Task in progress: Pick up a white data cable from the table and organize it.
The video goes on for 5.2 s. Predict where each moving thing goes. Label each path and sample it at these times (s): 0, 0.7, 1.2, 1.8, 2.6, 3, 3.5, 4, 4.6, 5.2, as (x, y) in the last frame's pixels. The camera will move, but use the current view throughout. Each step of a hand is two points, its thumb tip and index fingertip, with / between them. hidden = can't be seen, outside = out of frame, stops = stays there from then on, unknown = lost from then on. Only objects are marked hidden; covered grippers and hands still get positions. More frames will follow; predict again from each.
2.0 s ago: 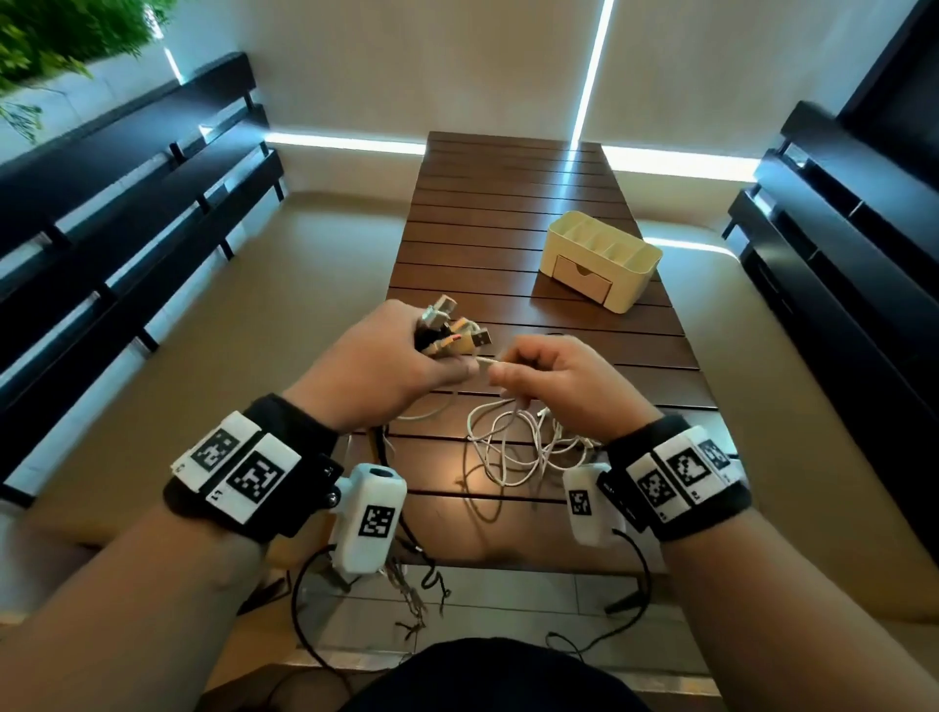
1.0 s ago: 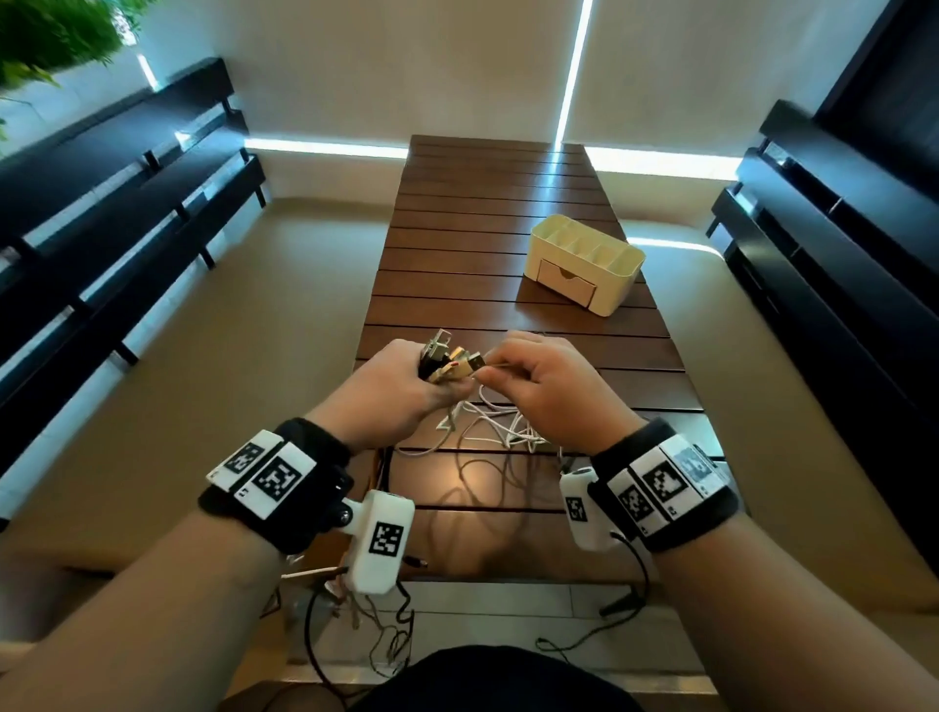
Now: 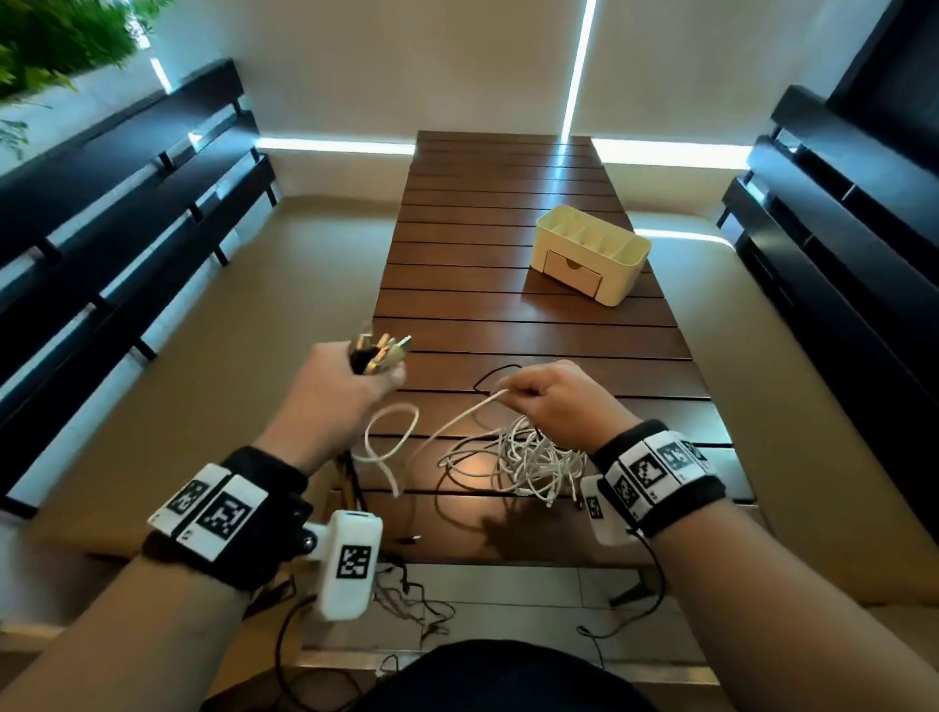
bundle of assorted USB cables: (373, 357) (406, 278) (393, 373) (415, 335) (449, 357) (449, 357) (436, 356) (448, 378) (478, 345) (385, 302)
tangled white data cables: (525, 455) (504, 416) (509, 420) (502, 419) (486, 440) (495, 434) (490, 426) (503, 411) (492, 422) (493, 404)
left hand: (405, 369)/(403, 381) (449, 300)/(449, 314) (418, 388)/(413, 401) (445, 345)/(435, 351) (479, 385)/(468, 393) (478, 384)/(458, 389) (465, 381)/(450, 389) (477, 395)/(451, 419) (503, 373)/(490, 375) (418, 311)/(415, 315)
right hand: (502, 393)/(491, 394) (520, 374)/(514, 363) (546, 401)/(543, 397) (539, 391)/(533, 400) (539, 437)/(534, 436) (544, 384)/(524, 393) (557, 381)/(545, 350) (530, 352)/(539, 356) (515, 360)/(517, 356) (641, 398)/(633, 400)

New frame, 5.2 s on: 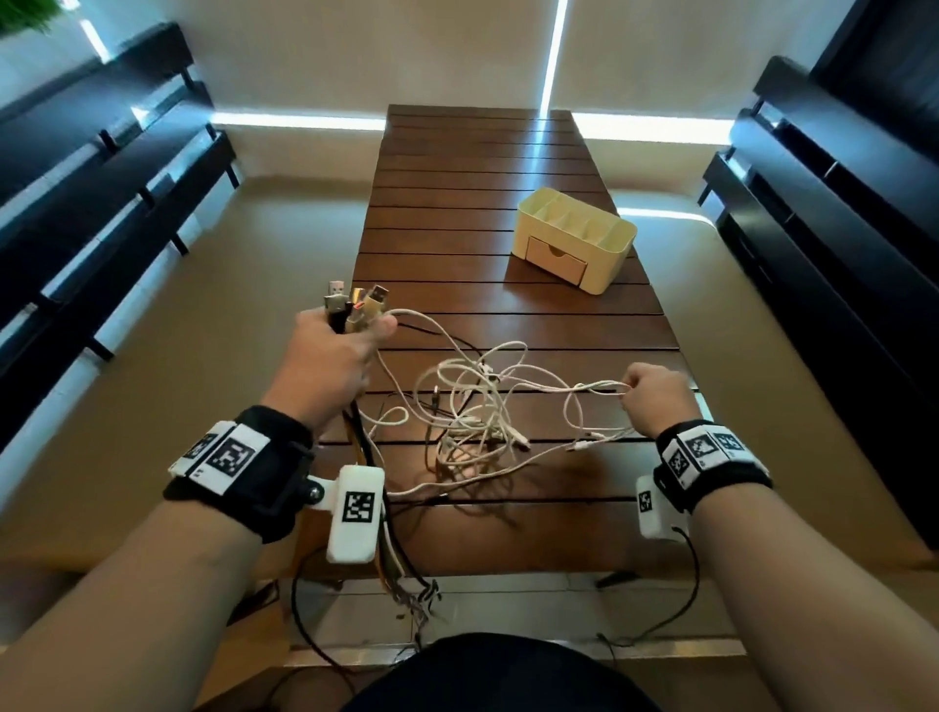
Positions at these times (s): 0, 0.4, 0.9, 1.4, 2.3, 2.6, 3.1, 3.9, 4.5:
bundle of assorted USB cables: (352, 310) (423, 325) (347, 285) (391, 316) (407, 360) (400, 366) (403, 347) (436, 334) (436, 315)
tangled white data cables: (477, 407) (478, 438) (497, 419) (489, 436) (496, 425) (494, 424) (506, 399) (487, 460) (484, 440)
left hand: (391, 318)/(387, 324) (459, 340)/(455, 356) (392, 297)/(383, 313) (431, 333)/(425, 349) (432, 368)/(433, 373) (427, 373)/(424, 379) (436, 343)/(433, 364) (490, 335)/(474, 362) (474, 303)/(484, 332)
right hand: (630, 396)/(623, 400) (466, 381)/(469, 320) (544, 378)/(570, 362) (506, 382)/(507, 382) (531, 447)/(520, 437) (526, 439)/(511, 428) (534, 331)/(536, 335) (466, 384)/(475, 394) (472, 395)/(474, 384)

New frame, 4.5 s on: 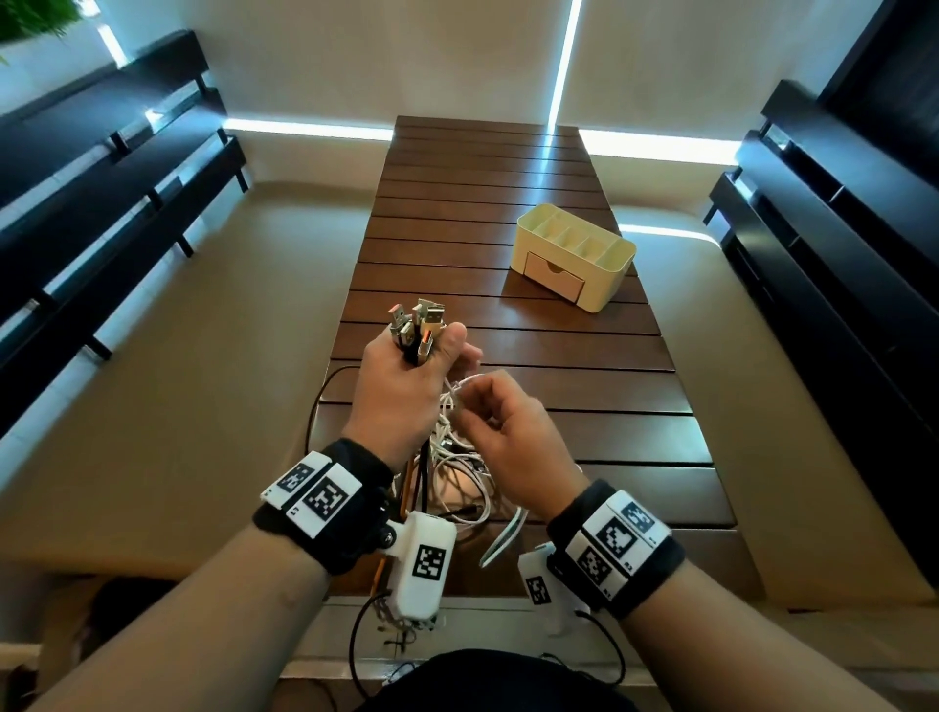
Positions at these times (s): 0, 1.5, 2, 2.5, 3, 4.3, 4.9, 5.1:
bundle of assorted USB cables: (417, 333) (378, 272) (422, 290) (383, 326) (426, 331) (386, 315) (298, 266) (327, 351)
tangled white data cables: (461, 462) (495, 425) (469, 425) (469, 434) (469, 439) (464, 438) (471, 450) (492, 437)
left hand: (455, 324)/(466, 352) (436, 300)/(419, 314) (474, 327)/(447, 338) (425, 344)/(406, 347) (467, 353)/(454, 364) (432, 333)/(418, 331) (370, 280)/(353, 311) (368, 378)/(361, 383)
right hand: (453, 415)/(454, 404) (578, 444)/(576, 449) (473, 368)/(464, 355) (478, 366)/(487, 375) (470, 345)/(475, 361) (460, 344)/(470, 350) (479, 352)/(481, 383) (520, 295)/(516, 309)

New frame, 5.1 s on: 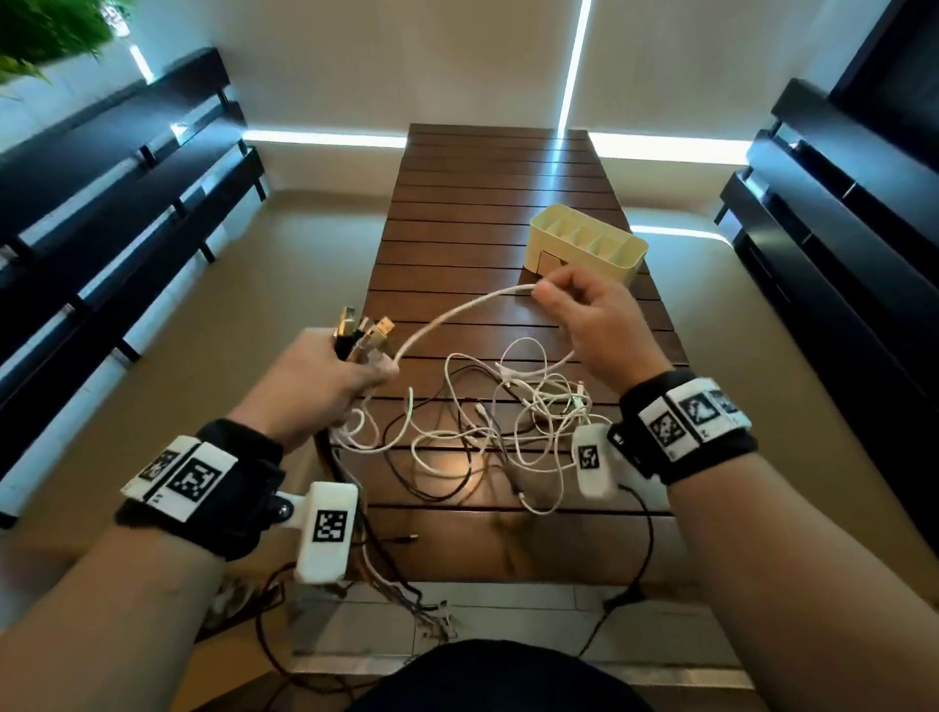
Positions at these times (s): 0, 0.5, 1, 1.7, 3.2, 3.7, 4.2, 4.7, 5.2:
bundle of assorted USB cables: (358, 339) (433, 297) (381, 337) (371, 243) (463, 458) (419, 436) (399, 443) (390, 460) (391, 426)
tangled white data cables: (516, 417) (494, 419) (542, 422) (506, 429) (549, 451) stops
left hand: (396, 366)/(390, 370) (475, 325)/(456, 337) (422, 370)/(404, 381) (438, 262)/(415, 303) (497, 489)/(486, 491) (463, 452)/(458, 465) (456, 462)/(437, 480) (443, 473)/(423, 491) (456, 450)/(441, 467)
right hand: (540, 285)/(536, 299) (474, 307)/(478, 314) (570, 292)/(561, 303) (543, 390)/(544, 416) (506, 586)/(507, 603) (580, 595)/(637, 588) (480, 604)/(488, 603) (557, 532)/(521, 511) (467, 556)/(462, 556)

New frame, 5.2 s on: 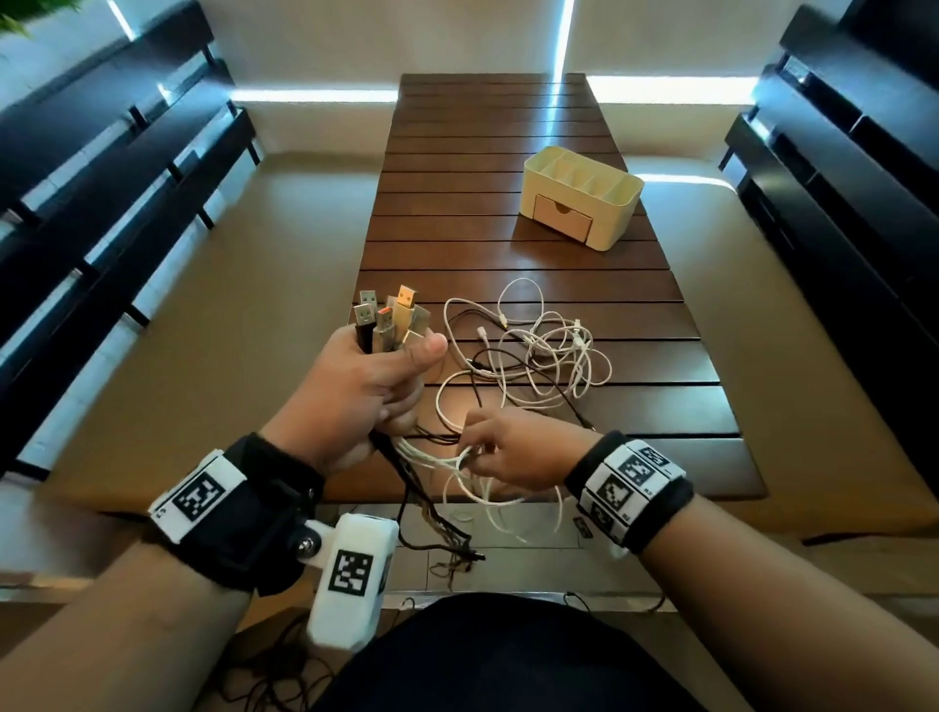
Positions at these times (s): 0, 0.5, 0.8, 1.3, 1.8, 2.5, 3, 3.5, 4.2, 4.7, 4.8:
bundle of assorted USB cables: (384, 326) (384, 403) (417, 379) (441, 353) (447, 332) (421, 384) (461, 336) (450, 313) (460, 295) (431, 303) (418, 295)
tangled white data cables: (536, 349) (502, 362) (484, 358) (505, 364) (500, 369) (503, 362) (498, 379) (510, 360) (517, 367) (506, 366) (503, 369)
left hand: (445, 345)/(434, 367) (425, 433)/(403, 439) (456, 398)/(438, 413) (480, 374)/(466, 389) (482, 345)/(464, 355) (451, 406)/(422, 422) (494, 360)/(475, 364) (488, 331)/(479, 350) (503, 300)/(489, 320) (480, 317)/(441, 337) (474, 313)/(433, 331)
right hand: (465, 464)/(461, 466) (514, 384)/(532, 398) (480, 377)/(497, 388) (493, 361)/(507, 374) (506, 367)/(511, 371) (534, 358)/(535, 367) (501, 356)/(505, 357) (522, 337)/(529, 345) (499, 316)/(504, 325) (524, 342)/(531, 357) (541, 352)/(546, 369)

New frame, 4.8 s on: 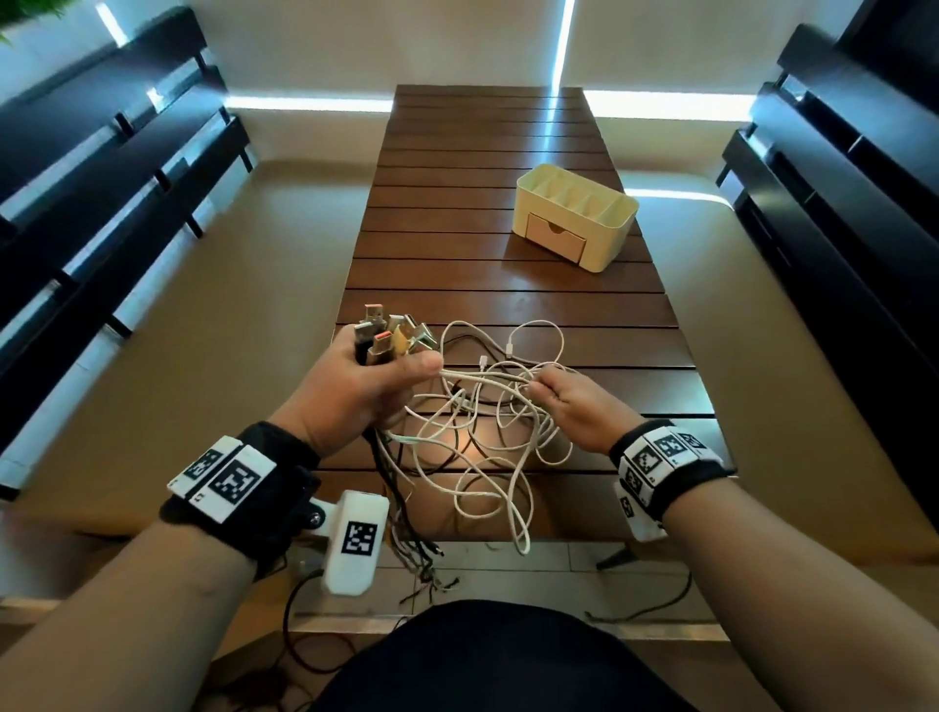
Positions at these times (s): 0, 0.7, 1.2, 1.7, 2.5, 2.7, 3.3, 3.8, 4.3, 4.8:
bundle of assorted USB cables: (387, 342) (429, 359) (401, 341) (440, 378) (410, 365) (396, 332) (412, 383) (410, 390) (396, 396) (383, 425)
tangled white data cables: (484, 411) (473, 417) (477, 406) (491, 439) (517, 481) (517, 481) (517, 481) (517, 481) (493, 411) (473, 406)
left hand: (448, 364)/(405, 379) (476, 382)/(457, 386) (447, 367)/(413, 386) (494, 407)/(469, 409) (468, 376)/(472, 374) (457, 339)/(467, 350) (464, 390)/(455, 406) (458, 388)/(454, 410) (444, 405)/(430, 431) (432, 443)/(397, 465)
right hand: (527, 387)/(533, 404) (484, 365)/(484, 366) (533, 385)/(539, 392) (504, 461)/(479, 418) (478, 483)/(483, 444) (404, 574)/(410, 524) (470, 579)/(466, 531) (450, 568)/(446, 550) (533, 408)/(538, 422) (538, 416)/(538, 424)

